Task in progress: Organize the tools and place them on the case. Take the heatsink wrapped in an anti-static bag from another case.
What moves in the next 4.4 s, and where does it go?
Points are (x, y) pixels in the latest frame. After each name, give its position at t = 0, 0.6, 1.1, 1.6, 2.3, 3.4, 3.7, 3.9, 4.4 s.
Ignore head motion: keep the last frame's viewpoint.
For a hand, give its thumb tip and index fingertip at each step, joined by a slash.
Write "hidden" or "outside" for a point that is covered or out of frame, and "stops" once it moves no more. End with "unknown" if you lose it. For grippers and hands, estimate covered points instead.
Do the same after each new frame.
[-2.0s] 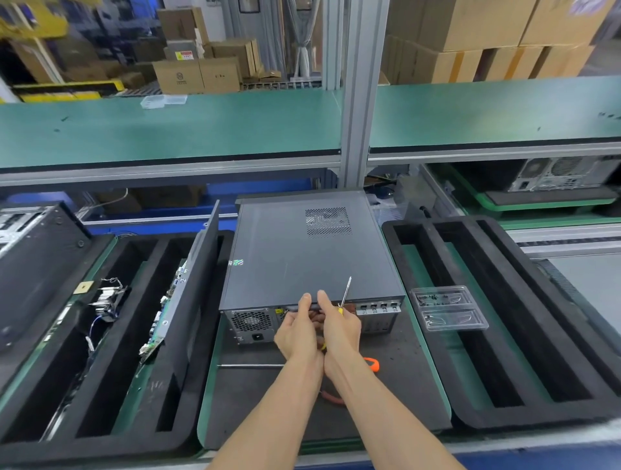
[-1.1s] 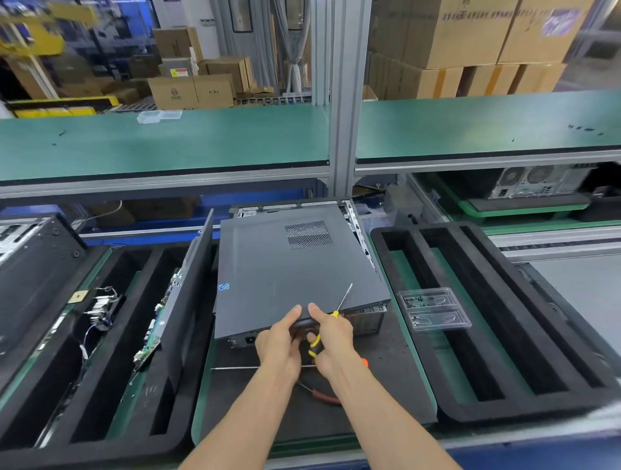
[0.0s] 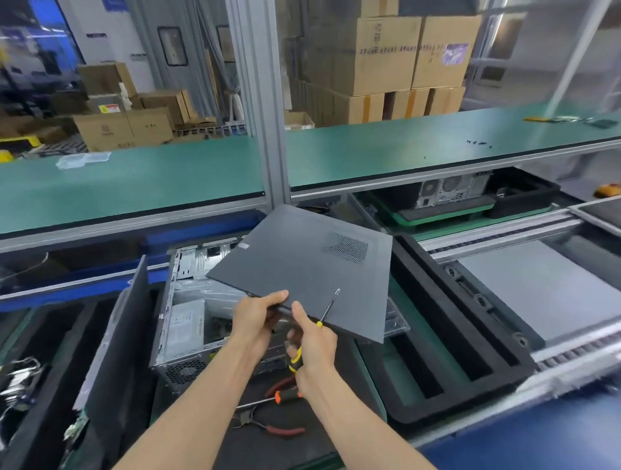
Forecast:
dark gray case side panel: (310, 266) (388, 279) (417, 289) (454, 289) (474, 269) (482, 286) (468, 283) stops
yellow-handled screwdriver: (318, 326) (373, 304) (401, 297) (435, 265) (468, 251) (456, 269) (433, 258) (396, 247) (300, 256)
left hand: (288, 296)/(283, 292) (365, 268)/(359, 265) (394, 264)/(388, 263) (412, 236)/(422, 236) (439, 226)/(450, 227) (450, 236)/(458, 241) (424, 233)/(433, 237) (397, 230)/(403, 242) (271, 268)/(281, 260)
right hand: (289, 305)/(288, 320) (363, 280)/(350, 281) (394, 273)/(379, 275) (439, 244)/(412, 247) (467, 233)/(445, 236) (455, 249)/(434, 255) (420, 248)/(412, 251) (382, 249)/(377, 247) (292, 259)/(290, 263)

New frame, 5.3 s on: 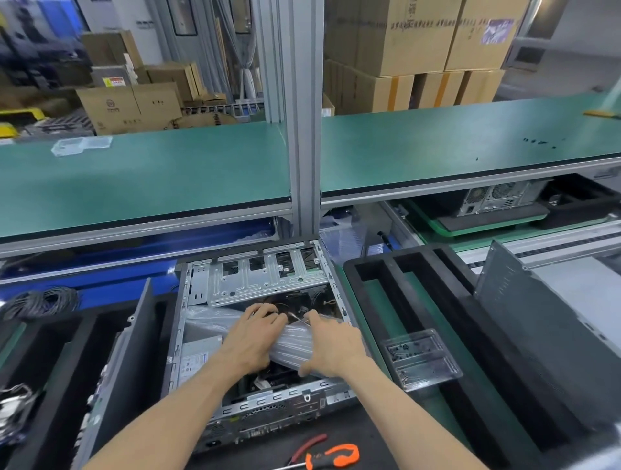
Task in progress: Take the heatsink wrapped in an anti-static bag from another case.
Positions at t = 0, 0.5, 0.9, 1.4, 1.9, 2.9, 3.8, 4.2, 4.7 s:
yellow-handled screwdriver: (310, 324) (307, 326) (306, 327) (301, 322) (278, 286) (355, 282) (242, 286) (237, 305) (199, 288)
clear plastic air-cushion bag: (279, 339) (278, 338) (272, 335) (271, 336) (264, 304) (309, 284) (174, 332) (176, 340) (111, 352)
left hand: (262, 346)/(279, 326) (266, 347)/(275, 332) (258, 350)/(273, 327) (266, 359)/(275, 322) (267, 319)/(259, 296) (294, 298)/(240, 261) (124, 300)/(165, 292) (118, 319)/(171, 302) (72, 343)/(101, 328)
right hand: (297, 371)/(310, 322) (297, 370)/(301, 325) (294, 364)/(299, 327) (298, 360)/(305, 329) (287, 321)/(291, 292) (334, 314)/(350, 295) (237, 296)/(225, 304) (195, 329)/(208, 324) (165, 317)/(165, 303)

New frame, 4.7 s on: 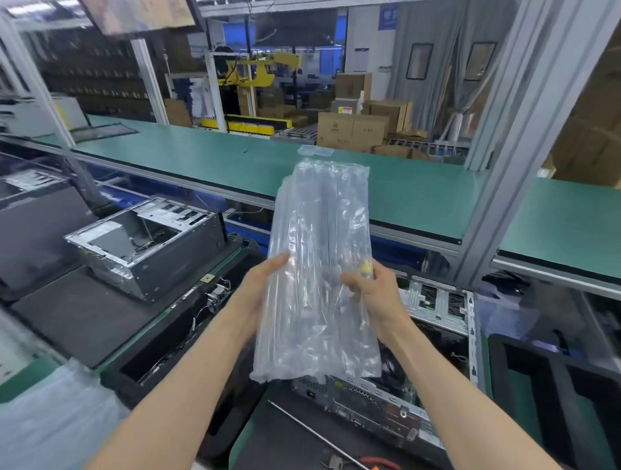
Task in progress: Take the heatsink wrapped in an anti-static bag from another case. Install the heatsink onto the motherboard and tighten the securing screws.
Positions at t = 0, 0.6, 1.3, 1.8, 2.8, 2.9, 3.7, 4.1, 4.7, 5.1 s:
yellow-handled screwdriver: (367, 269) (179, 279) (68, 380) (72, 399) (243, 268) (271, 270) (393, 318) (428, 328) (427, 344) (424, 342)
clear plastic air-cushion bag: (318, 273) (81, 328) outside outside (27, 340) (27, 340) hidden hidden hidden hidden
left hand: (300, 259)/(302, 263) (75, 328)/(62, 338) outside outside (227, 240)/(230, 241) (258, 241)/(261, 242) (363, 306)/(364, 315) (400, 353)/(403, 344) (389, 350)/(408, 357) (389, 356)/(408, 359)
right hand: (339, 276)/(342, 268) (164, 300)/(169, 301) (54, 404)/(58, 399) (62, 415)/(59, 413) (233, 277)/(234, 282) (262, 279)/(262, 283) (394, 322)/(398, 320) (421, 322)/(433, 314) (425, 333)/(432, 331) (420, 334)/(427, 331)

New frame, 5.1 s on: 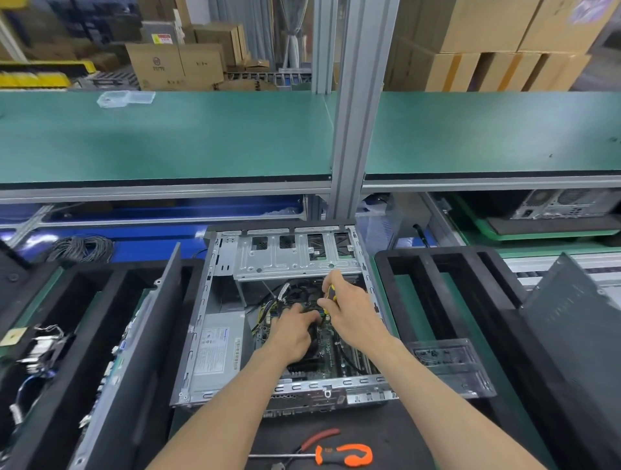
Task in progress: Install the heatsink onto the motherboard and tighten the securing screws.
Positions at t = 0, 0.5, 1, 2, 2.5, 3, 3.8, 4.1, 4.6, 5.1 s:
left hand: (298, 327)/(317, 319) (311, 337)/(311, 326) (321, 366)/(314, 318) (316, 369)/(316, 315) stops
right hand: (321, 297)/(327, 292) (307, 299)/(312, 288) (299, 298)/(304, 288) (309, 297)/(316, 295) (307, 297)/(312, 292) (309, 300)/(309, 300) (306, 300)/(316, 289) (322, 311)/(313, 316) (327, 311)/(320, 318) (324, 306)/(315, 315)

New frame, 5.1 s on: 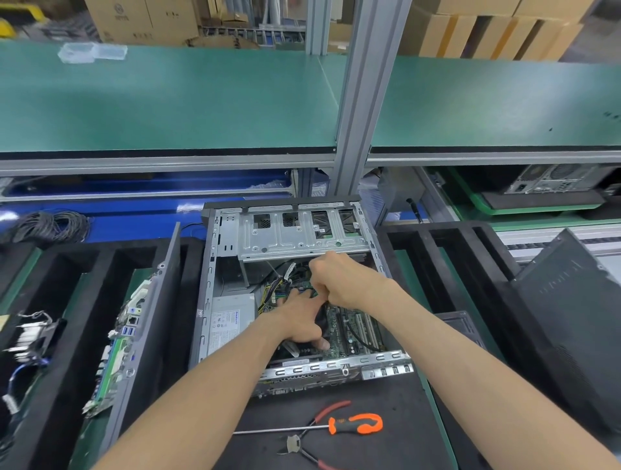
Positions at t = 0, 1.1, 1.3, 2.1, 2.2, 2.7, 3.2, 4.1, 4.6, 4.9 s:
left hand: (327, 346)/(326, 292) (328, 347)/(336, 318) (328, 346)/(335, 316) (329, 348)/(334, 321) (328, 348)/(334, 318) (330, 348)/(335, 321) (330, 348)/(335, 319) (328, 348)/(334, 321) (328, 349)/(337, 309) (305, 317)/(319, 299)
right hand: (337, 285)/(330, 295) (329, 301)/(334, 296) (331, 305)/(335, 300) (325, 305)/(327, 292) (333, 298)/(339, 292) (334, 305)/(341, 300) (337, 305)/(347, 296) (346, 313)/(346, 303) (333, 301)/(326, 298) (333, 295)/(336, 292)

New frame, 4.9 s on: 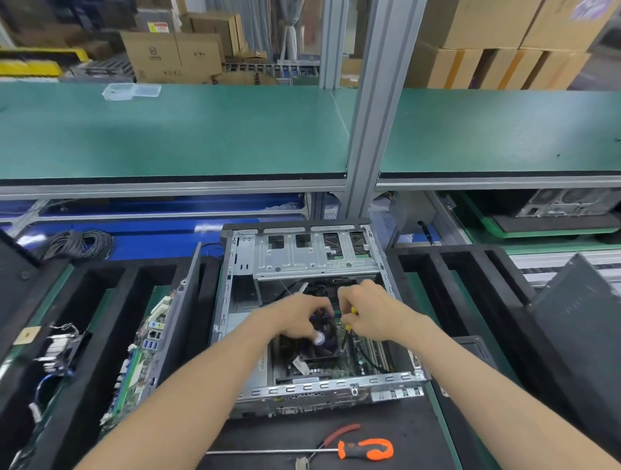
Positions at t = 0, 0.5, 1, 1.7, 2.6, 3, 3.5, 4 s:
yellow-handled screwdriver: (349, 316) (311, 297) (302, 302) hidden hidden hidden hidden hidden
left hand: (315, 335)/(330, 318) (276, 305)/(289, 317) (281, 312)/(291, 308) (284, 313)/(285, 319) (268, 303)/(273, 309) (274, 305)/(275, 309) (274, 305)/(279, 309) (267, 303)/(273, 310)
right hand: (343, 313)/(345, 310) (314, 293)/(312, 288) (306, 297)/(304, 292) (300, 308)/(286, 307) (286, 309)/(282, 300) (283, 313)/(277, 311) (283, 312)/(277, 311) (296, 309)/(289, 307)

